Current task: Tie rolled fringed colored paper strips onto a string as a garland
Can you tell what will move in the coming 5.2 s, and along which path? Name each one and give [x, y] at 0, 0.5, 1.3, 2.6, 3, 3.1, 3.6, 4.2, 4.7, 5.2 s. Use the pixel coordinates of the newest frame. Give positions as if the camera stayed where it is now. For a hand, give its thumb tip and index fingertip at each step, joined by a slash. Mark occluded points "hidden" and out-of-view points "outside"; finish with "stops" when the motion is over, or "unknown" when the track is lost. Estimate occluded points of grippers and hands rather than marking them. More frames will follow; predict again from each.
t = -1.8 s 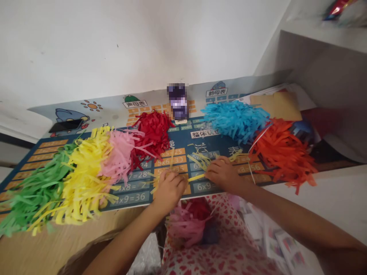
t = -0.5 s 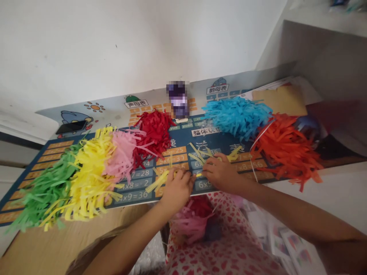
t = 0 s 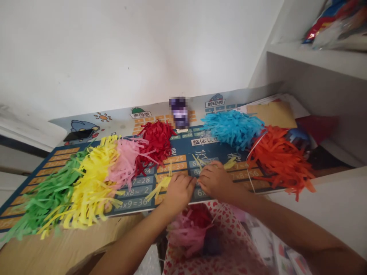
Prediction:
yellow fringed paper strip: [197, 179] [198, 198] [194, 201] [183, 201] [184, 200] [184, 203] [189, 202] [194, 194] [190, 198] [188, 209]
left hand: [194, 185]/[197, 180] [186, 188]/[190, 186] [186, 186]/[190, 186] [174, 178]/[180, 183] [178, 179]/[183, 180] [179, 178]/[184, 180] [190, 182]/[194, 185] [192, 186]/[193, 189] [196, 190]/[194, 191] [192, 182]/[189, 184]
right hand: [199, 180]/[201, 183] [190, 190]/[193, 194] [192, 177]/[193, 180] [211, 140]/[210, 140] unknown

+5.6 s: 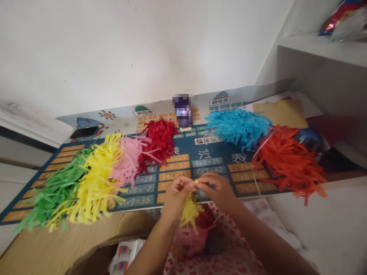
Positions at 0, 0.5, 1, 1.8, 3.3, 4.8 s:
yellow fringed paper strip: [191, 208] [195, 204] [195, 209] [198, 213] [194, 212] [197, 213]
white garland string: [252, 165] [252, 165] [252, 165] [259, 151] [230, 176] [208, 206]
left hand: [195, 181]/[192, 184] [196, 185]/[198, 185] [201, 191]/[198, 193] [201, 192]/[202, 194] [195, 189]/[195, 190] [198, 193]/[200, 194]
right hand: [198, 183]/[195, 186] [202, 183]/[200, 186] [204, 187]/[201, 190] [266, 136]/[274, 144] [244, 161]/[235, 163] [202, 192]/[195, 188]

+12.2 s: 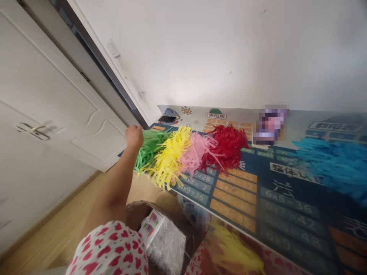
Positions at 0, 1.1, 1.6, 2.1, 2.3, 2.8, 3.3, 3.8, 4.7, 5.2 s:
green fringed paper strip: [147, 140] [264, 190] [273, 219] [264, 215] [263, 215] [270, 218] [269, 213] [274, 210] [274, 208] [268, 209]
left hand: [143, 131]/[143, 129] [263, 202]/[268, 197] [274, 232]/[281, 226] [234, 211]/[247, 207] [236, 219]/[250, 204] [255, 209]/[252, 211] [253, 202]/[247, 204] [252, 206]/[256, 211] [260, 212]/[256, 212] [248, 208]/[250, 208]

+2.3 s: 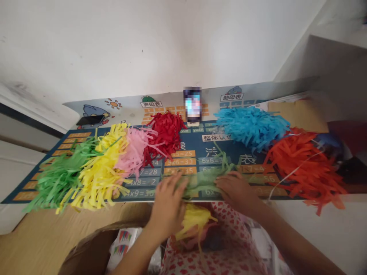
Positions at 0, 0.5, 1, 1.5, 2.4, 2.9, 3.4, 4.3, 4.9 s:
green fringed paper strip: [201, 183] [206, 182] [206, 179] [208, 174] [207, 174] [204, 176] [204, 175] [203, 175] [205, 173]
left hand: [182, 198]/[190, 181] [195, 182]/[195, 184] [194, 176]/[191, 179] [193, 180]/[197, 182] [199, 182]/[197, 184] [190, 184]/[193, 182] [192, 179]/[191, 182] [192, 174]/[192, 174] [197, 177]/[195, 178]
right hand: [221, 188]/[215, 187] [216, 174]/[219, 179] [214, 171]/[219, 175] [220, 166]/[223, 166] [217, 177]/[217, 178] [218, 178]/[220, 178] [215, 173]/[219, 175] [213, 169]/[214, 169] [211, 172]/[212, 172]

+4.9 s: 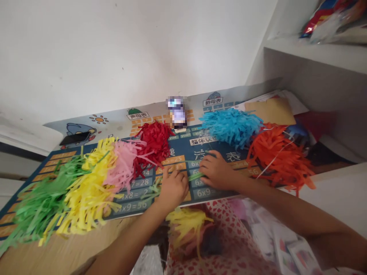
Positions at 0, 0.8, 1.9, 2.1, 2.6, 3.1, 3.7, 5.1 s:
green fringed paper strip: [195, 176] [195, 178] [193, 177] [195, 178] [195, 177] [196, 175] [193, 191] [175, 185]
left hand: [187, 182]/[186, 183] [182, 181]/[182, 184] [189, 180]/[188, 182] [186, 182]/[187, 184] [182, 181]/[182, 184] [191, 185]/[195, 180] [186, 196]/[194, 191] [175, 189]/[174, 187]
right hand: [200, 175]/[202, 175] [206, 174]/[209, 174] [198, 176]/[201, 176] [202, 175]/[203, 178] [205, 173]/[207, 173] [201, 174]/[203, 177] [192, 199]/[194, 198] [181, 177]/[185, 177]

